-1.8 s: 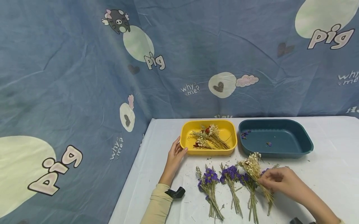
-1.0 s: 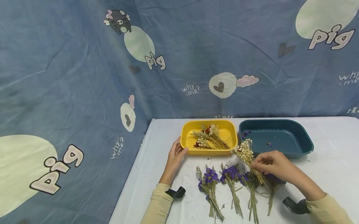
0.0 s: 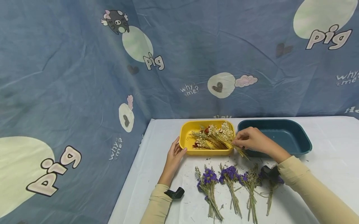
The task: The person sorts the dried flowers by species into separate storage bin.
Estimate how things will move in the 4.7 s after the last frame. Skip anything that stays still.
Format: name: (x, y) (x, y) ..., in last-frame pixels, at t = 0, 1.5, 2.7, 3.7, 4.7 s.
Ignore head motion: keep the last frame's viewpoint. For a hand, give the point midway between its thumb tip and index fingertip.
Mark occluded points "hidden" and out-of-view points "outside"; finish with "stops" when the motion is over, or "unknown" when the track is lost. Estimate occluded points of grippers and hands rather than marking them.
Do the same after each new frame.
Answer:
white dried flower bunch: (231, 139) (209, 137) stops
left hand: (178, 141) (178, 141) (175, 143) (205, 198) (201, 191)
right hand: (228, 145) (209, 143) (243, 125) (294, 139) (297, 142)

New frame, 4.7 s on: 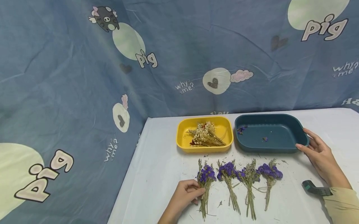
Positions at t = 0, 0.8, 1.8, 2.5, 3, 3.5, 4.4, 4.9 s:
slim purple dried flower bunch: (204, 184) (204, 181) (205, 177) (214, 158) (225, 146) (238, 137) (253, 130) (259, 131)
left hand: (199, 189) (199, 188) (199, 181) (209, 162) (220, 150) (232, 142) (247, 133) (251, 134)

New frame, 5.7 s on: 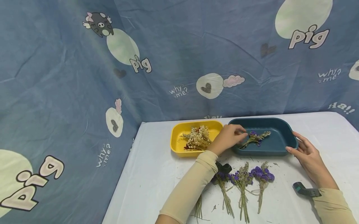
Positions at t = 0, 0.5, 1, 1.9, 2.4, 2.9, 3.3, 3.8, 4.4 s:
purple dried flower bunch: (199, 205) (199, 205) (199, 205) (199, 205) (198, 188) (198, 186) (198, 185) (198, 179) (197, 177)
left hand: (241, 134) (231, 139) (215, 147) (196, 182) (194, 194) (194, 190) (194, 188) (194, 182) (194, 179)

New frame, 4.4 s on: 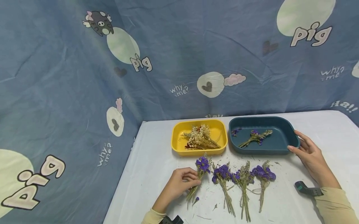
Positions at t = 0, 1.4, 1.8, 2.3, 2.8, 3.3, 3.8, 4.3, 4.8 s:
purple dried flower bunch: (199, 176) (219, 152) (228, 143) (241, 135) (253, 134) (259, 140) (261, 143) stops
left hand: (195, 178) (212, 154) (222, 146) (235, 138) (245, 136) (254, 141) (252, 143) (251, 144) (252, 142)

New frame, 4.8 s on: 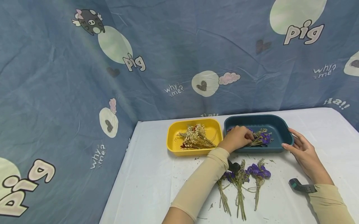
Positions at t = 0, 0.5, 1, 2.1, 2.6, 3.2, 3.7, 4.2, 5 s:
left hand: (247, 140) (243, 138) (234, 141) (217, 162) (214, 180) (215, 187) (212, 186) (209, 184) (210, 188)

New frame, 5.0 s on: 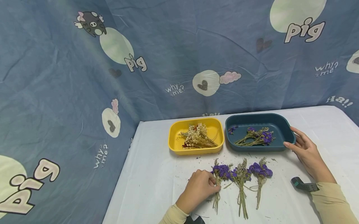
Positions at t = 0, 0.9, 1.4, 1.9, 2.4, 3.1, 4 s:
purple dried flower bunch with twine: (218, 182) (217, 181) (216, 178) (215, 173) (216, 171) (225, 158) (241, 138)
left hand: (212, 186) (211, 185) (209, 181) (208, 176) (209, 174) (217, 161) (233, 142)

